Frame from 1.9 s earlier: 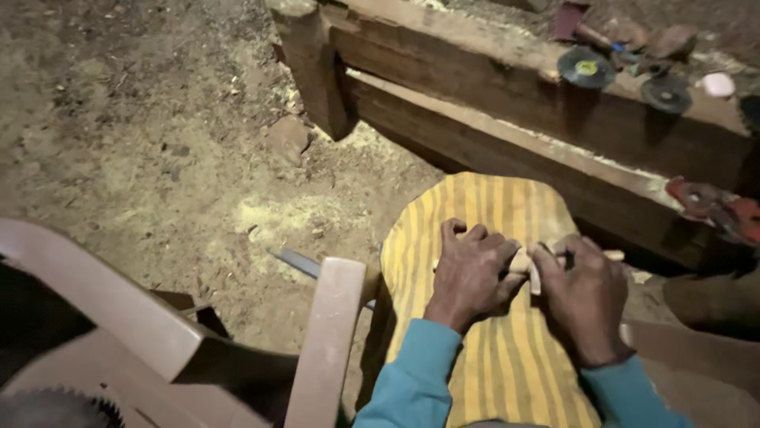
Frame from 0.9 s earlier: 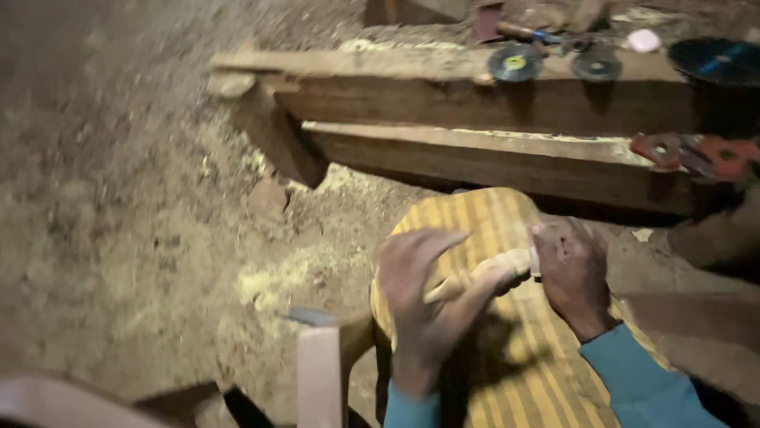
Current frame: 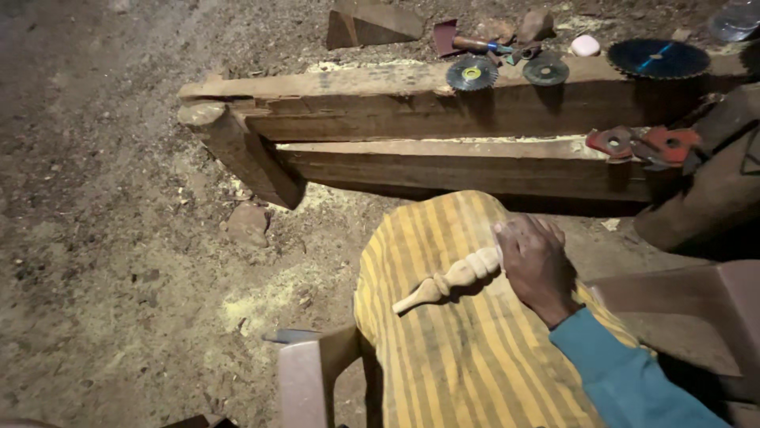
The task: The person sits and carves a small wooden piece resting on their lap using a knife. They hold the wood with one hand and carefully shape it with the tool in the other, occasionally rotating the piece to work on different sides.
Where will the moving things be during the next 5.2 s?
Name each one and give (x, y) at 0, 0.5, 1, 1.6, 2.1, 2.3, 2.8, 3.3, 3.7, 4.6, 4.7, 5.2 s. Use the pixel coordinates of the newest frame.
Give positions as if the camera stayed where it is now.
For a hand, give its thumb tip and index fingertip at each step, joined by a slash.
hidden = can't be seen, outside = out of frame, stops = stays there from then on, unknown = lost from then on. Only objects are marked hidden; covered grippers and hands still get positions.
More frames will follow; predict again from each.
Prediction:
turned wooden spindle: (481, 264) (473, 265) (470, 268) (464, 275) (463, 278) (456, 272) (446, 274) (443, 268) (450, 269) stops
folded piece of sandpaper: (500, 253) (490, 256) (489, 255) (487, 255) (557, 224) (525, 245) (463, 266) (446, 247) (464, 264) (464, 249) (470, 269) (465, 252)
left hand: (353, 247)/(344, 234) (345, 239)/(346, 229) (345, 228)/(354, 222) (482, 285)/(456, 264) (472, 290)/(455, 280) (467, 288)/(446, 274) (462, 285)/(442, 284) (459, 280)/(439, 273) (466, 271)/(444, 279) (465, 277)/(447, 269) (465, 274)/(443, 272) (463, 281)/(445, 259)
right hand: (495, 227)/(501, 232) (490, 230)/(497, 233) (486, 231)/(494, 237) (493, 242)/(488, 241) (555, 224)/(559, 198) (501, 239)/(508, 224) (479, 289)/(458, 259) (462, 267)/(440, 243) (480, 299)/(458, 258) (474, 287)/(453, 254) (481, 299)/(458, 261) (468, 277)/(450, 246)

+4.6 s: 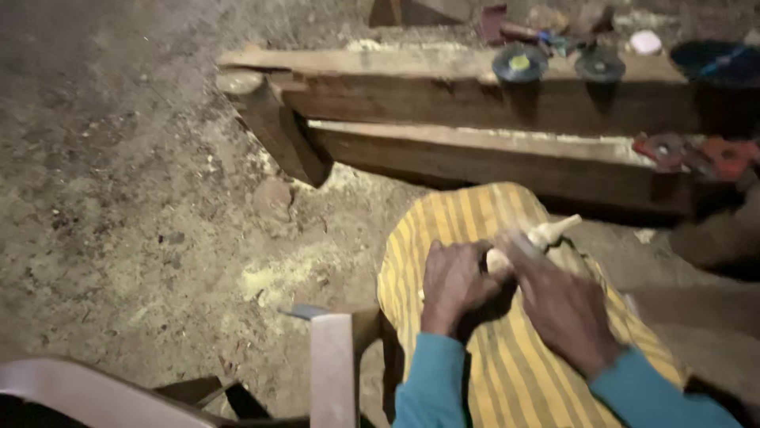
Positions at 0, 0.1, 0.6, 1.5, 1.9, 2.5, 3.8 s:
folded piece of sandpaper: (515, 239) (518, 260) (516, 242) (512, 235) (516, 237) (515, 250) (517, 240)
right hand: (522, 279)/(503, 243) (527, 293)/(505, 252) (517, 269)/(500, 235) (522, 263)/(503, 235) (518, 260)/(502, 231) (528, 282)/(506, 247) (523, 269)/(511, 241)

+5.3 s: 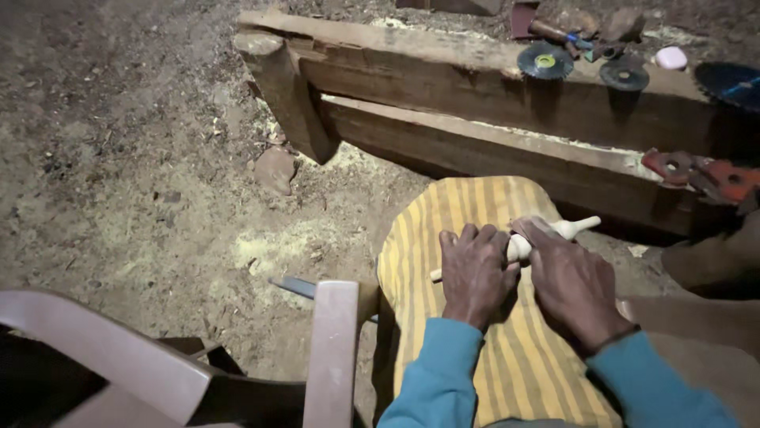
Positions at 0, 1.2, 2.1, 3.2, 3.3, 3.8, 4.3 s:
turned wooden spindle: (515, 247) (512, 257) (512, 262) (516, 254) (516, 253) (501, 258) (504, 259)
folded piece of sandpaper: (533, 226) (532, 241) (536, 260) (606, 226) (596, 234) (605, 245) (528, 258)
left hand: (517, 265)/(507, 250) (527, 267)/(504, 260) (521, 276)/(502, 264) (533, 271)/(512, 243) (531, 265)/(513, 242) (511, 275)/(492, 248) (512, 275)/(494, 252)
right hand: (536, 251)/(520, 226) (540, 268)/(524, 244) (537, 290)/(521, 257) (633, 234)/(616, 214) (610, 239)/(600, 224) (595, 240)/(599, 240) (532, 282)/(518, 245)

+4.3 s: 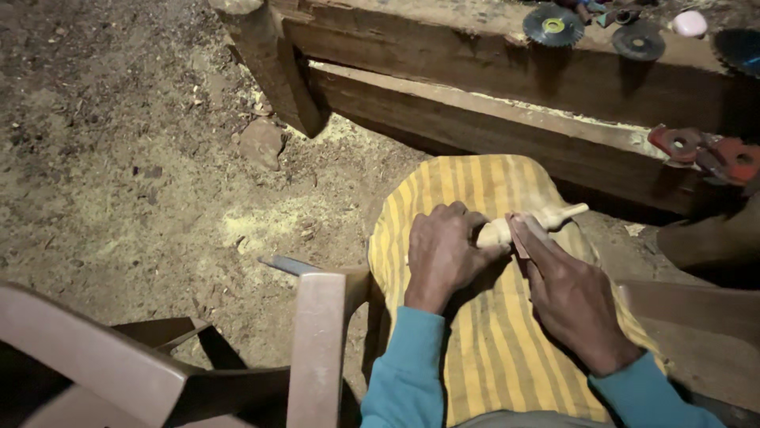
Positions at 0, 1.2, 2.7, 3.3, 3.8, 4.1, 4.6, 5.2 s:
folded piece of sandpaper: (521, 233) (512, 214) (516, 220) (513, 223) (514, 201) (525, 225) (521, 225) (518, 215)
left hand: (504, 251)/(485, 227) (503, 251)/(486, 230) (495, 247)/(490, 232) (498, 230)/(488, 217) (503, 241)/(485, 217) (513, 248)/(491, 236) (508, 253)/(492, 233) (505, 249)/(489, 229)
right hand: (525, 258)/(511, 219) (516, 245)/(504, 218) (514, 251)/(505, 217) (514, 253)/(503, 222) (512, 226)/(505, 198) (524, 256)/(515, 220) (518, 246)/(510, 214) (516, 238)/(509, 213)

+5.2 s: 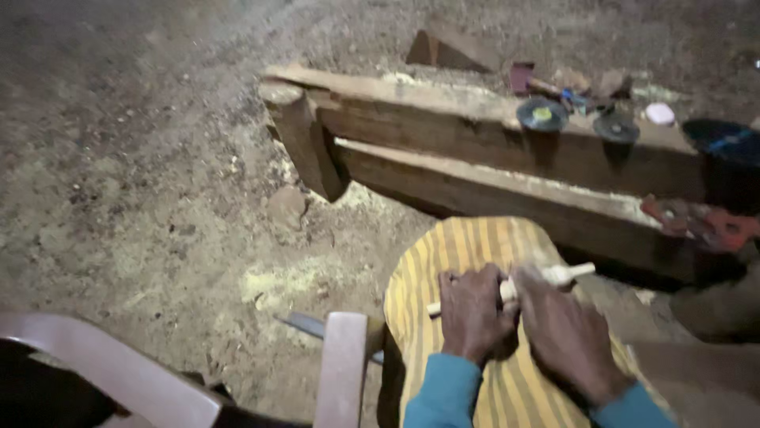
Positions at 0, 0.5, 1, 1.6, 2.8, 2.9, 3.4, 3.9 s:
folded piece of sandpaper: (526, 275) (525, 274) (526, 270) (525, 285) (527, 268) (526, 270) (526, 292) (533, 277)
right hand: (526, 296)/(518, 272) (527, 299)/(518, 277) (525, 291)/(514, 262) (525, 299)/(518, 278) (525, 289)/(516, 262) (525, 293)/(515, 264) (527, 318)/(512, 285) (529, 295)/(516, 270)

